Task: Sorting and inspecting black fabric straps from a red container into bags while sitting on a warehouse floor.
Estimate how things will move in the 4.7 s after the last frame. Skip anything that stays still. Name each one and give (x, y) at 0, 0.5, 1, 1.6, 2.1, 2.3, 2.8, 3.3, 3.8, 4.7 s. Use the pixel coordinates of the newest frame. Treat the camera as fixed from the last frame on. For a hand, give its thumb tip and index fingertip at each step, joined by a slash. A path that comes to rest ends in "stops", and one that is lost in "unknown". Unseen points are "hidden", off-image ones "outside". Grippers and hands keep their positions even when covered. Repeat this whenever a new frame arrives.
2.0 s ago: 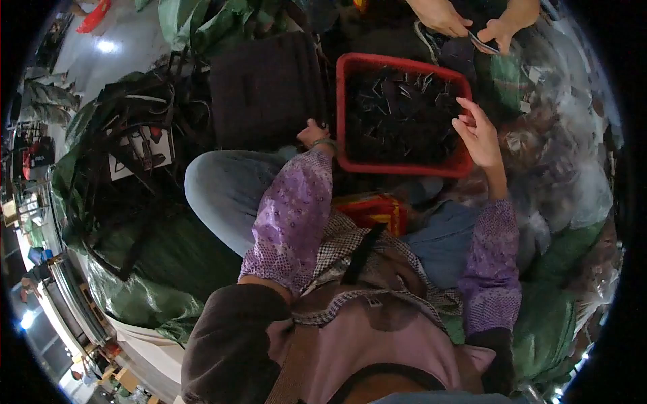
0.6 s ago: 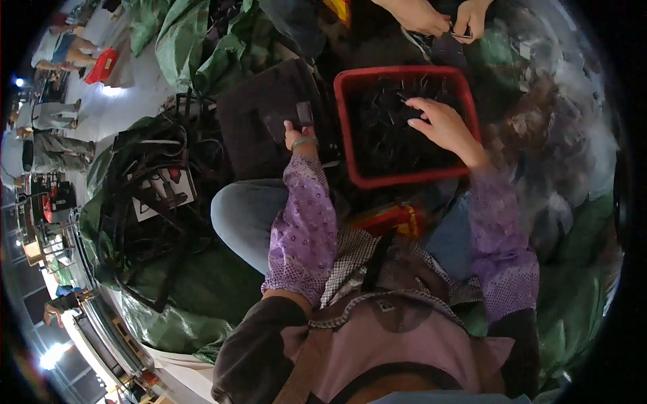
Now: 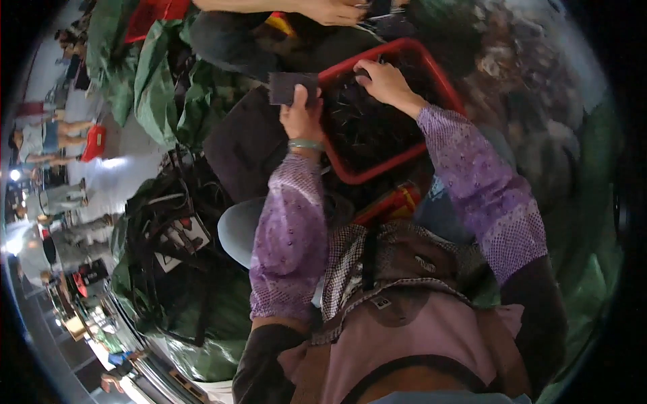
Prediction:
small dark fabric piece: (293, 88) (338, 86) (342, 98) hidden hidden hidden hidden hidden hidden hidden
dark fabric strap: hidden hidden hidden hidden (248, 152) (256, 148) (259, 135) (276, 121) (297, 120) (377, 92)
left hand: (302, 87)/(300, 83) (336, 83)/(343, 79) (330, 80)/(332, 82) (276, 138)/(249, 147) (262, 145)/(253, 156) (268, 151)/(257, 151) (263, 134)/(265, 138) (290, 138)/(295, 135) (327, 140)/(327, 136) (339, 106)/(313, 76)
right hand: (356, 81)/(356, 67) (350, 82)/(353, 77) (355, 106)/(353, 94) (401, 108)/(394, 86) (405, 115)/(395, 93) (404, 118)/(394, 99) (397, 122)/(391, 105) (328, 121)/(334, 120) (314, 131)/(316, 123) (408, 101)/(391, 84)

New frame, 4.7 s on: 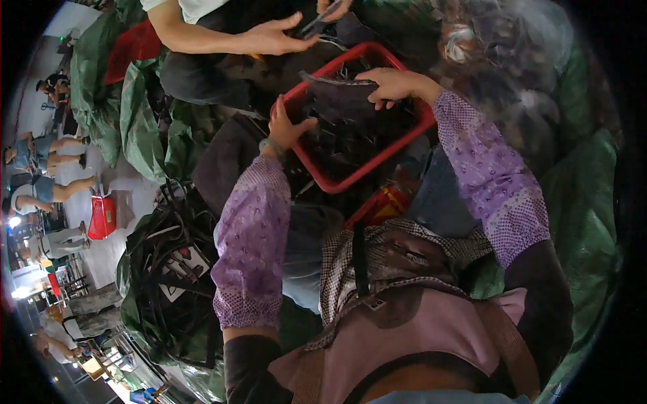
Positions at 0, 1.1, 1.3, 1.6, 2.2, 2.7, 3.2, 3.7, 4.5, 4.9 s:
dark fabric strap: (342, 98) (351, 125) (344, 117) (339, 110) (331, 101) (325, 112) (331, 105) (341, 103) (346, 109) (350, 102)
left hand: (310, 119)/(282, 94) (337, 112)/(329, 105) (329, 106)/(321, 100) (312, 104)/(303, 103) (336, 112)/(320, 98) (320, 106)/(305, 92) (323, 102)/(315, 88) (338, 110)/(324, 93) (339, 119)/(335, 101) (343, 115)/(333, 96)
right hand: (372, 101)/(354, 89) (380, 99)/(372, 91) (398, 91)/(393, 81) (379, 105)/(368, 99) (344, 116)/(346, 103) (354, 86)/(362, 76) (342, 73)/(334, 82) (358, 71)/(369, 69) (350, 99)/(333, 87) (359, 78)/(357, 69)

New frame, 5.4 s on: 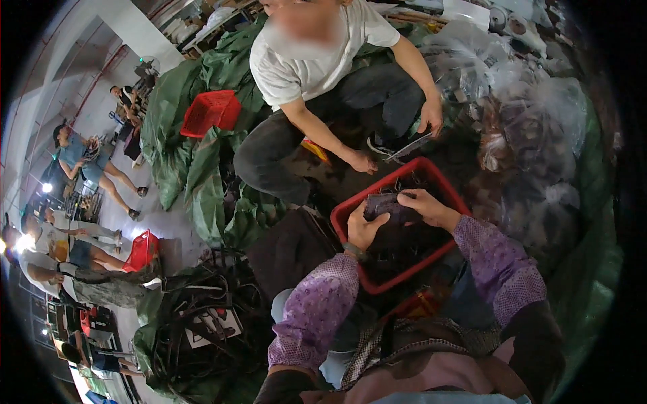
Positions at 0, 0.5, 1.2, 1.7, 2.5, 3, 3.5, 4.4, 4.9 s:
left hand: (386, 215)/(379, 201) (384, 213)/(374, 202) (381, 214)/(371, 198) (381, 206)/(376, 191) (392, 219)/(390, 208) (388, 213)/(377, 197) (396, 216)/(388, 200) (386, 208)/(380, 198) (397, 216)/(388, 206)
right hand: (399, 199)/(394, 203) (396, 202)/(411, 196) (409, 192)/(414, 183) (402, 179)/(392, 192) (395, 194)/(396, 202) (414, 178)/(413, 181) (393, 195)/(398, 197) (394, 201)/(389, 200) (402, 200)/(404, 199)

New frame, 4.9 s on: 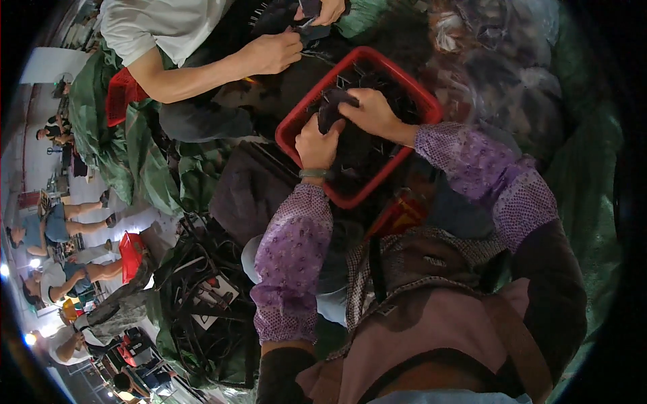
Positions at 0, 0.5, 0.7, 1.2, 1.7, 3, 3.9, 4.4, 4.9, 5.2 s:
dark fabric strap: (334, 108) (334, 119) (337, 120) (330, 108) (338, 121) (340, 114) (325, 112) (320, 113) (326, 116) (339, 137)
left hand: (345, 122)/(331, 112) (330, 115)/(323, 106) (331, 116)/(322, 109) (324, 107)/(307, 105) (318, 110)/(314, 104) (339, 123)/(322, 110) (318, 111)/(315, 106) (317, 115)/(309, 111) (311, 117)/(307, 115) (322, 127)/(307, 108)
right hand: (346, 101)/(348, 98) (341, 90)/(335, 102) (335, 96)/(336, 104) (372, 64)/(375, 71) (327, 93)/(335, 92) (337, 90)/(340, 83) (333, 129)/(331, 122) (339, 137)/(347, 118) (342, 131)/(352, 116) (349, 144)/(350, 131)

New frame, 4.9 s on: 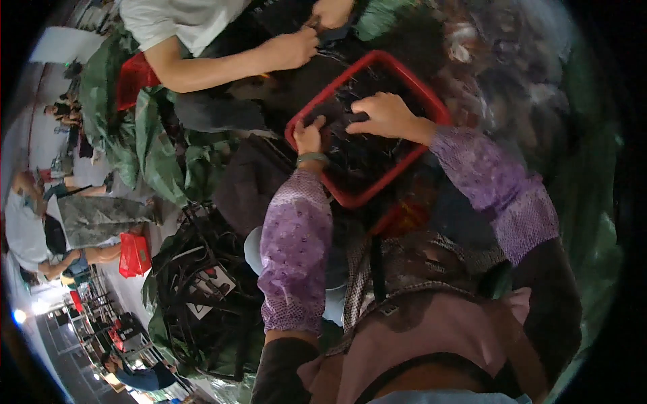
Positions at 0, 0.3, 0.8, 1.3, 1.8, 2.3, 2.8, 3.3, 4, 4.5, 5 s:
dark fabric strap: (337, 116) (348, 137) (363, 135) hidden hidden hidden hidden hidden hidden hidden hidden
dark fabric strap: hidden hidden hidden hidden hidden hidden hidden (250, 207) (314, 171) (329, 142) (333, 125)
left hand: (321, 116)/(317, 114) (331, 127)/(318, 107) (359, 143)/(364, 126) (361, 125)/(353, 117) (316, 162)/(296, 144) (280, 209)/(244, 199) (273, 210)/(241, 200) (252, 209)/(235, 210) (303, 179)/(304, 158) (319, 142)/(313, 126) (311, 117)/(304, 107)
right hand: (351, 131)/(362, 117) (357, 144)/(359, 132) (371, 139)/(372, 129) (373, 81)/(374, 88) (382, 97)/(377, 79) (380, 111)/(372, 93) (385, 112)/(375, 97) (381, 118)/(371, 104) (374, 160)/(343, 123) (371, 128)/(374, 106) (357, 135)/(349, 121)

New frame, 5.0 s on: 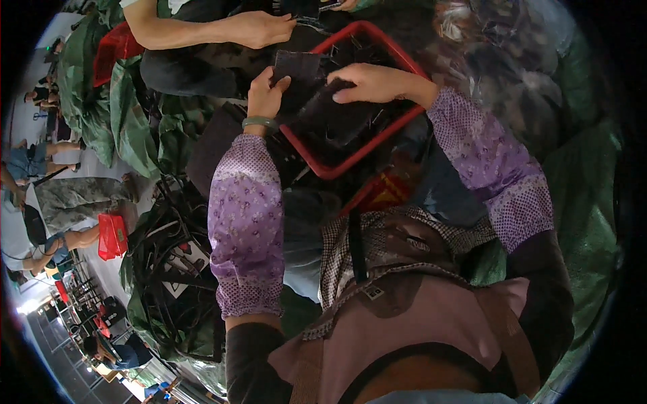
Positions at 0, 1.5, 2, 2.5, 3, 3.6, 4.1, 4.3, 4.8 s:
dark fabric strap: (311, 89) (316, 75) (318, 65) (327, 57) (340, 50) (350, 53) (369, 48) (347, 60) (327, 71)
left hand: (288, 80)/(281, 71) (305, 74)/(312, 72) (291, 66)/(295, 66) (312, 62)/(310, 59) (319, 59)/(334, 60) (349, 76)/(336, 68) (310, 77)/(302, 75) (306, 74)/(302, 68) (307, 82)/(311, 73)
right hand: (336, 98)/(328, 84) (326, 84)/(326, 71) (319, 57)/(326, 42) (322, 59)/(319, 50) (330, 52)/(331, 49) (344, 50)/(351, 52) (360, 40)/(361, 42) (342, 62)/(336, 58) (335, 82)/(332, 65)

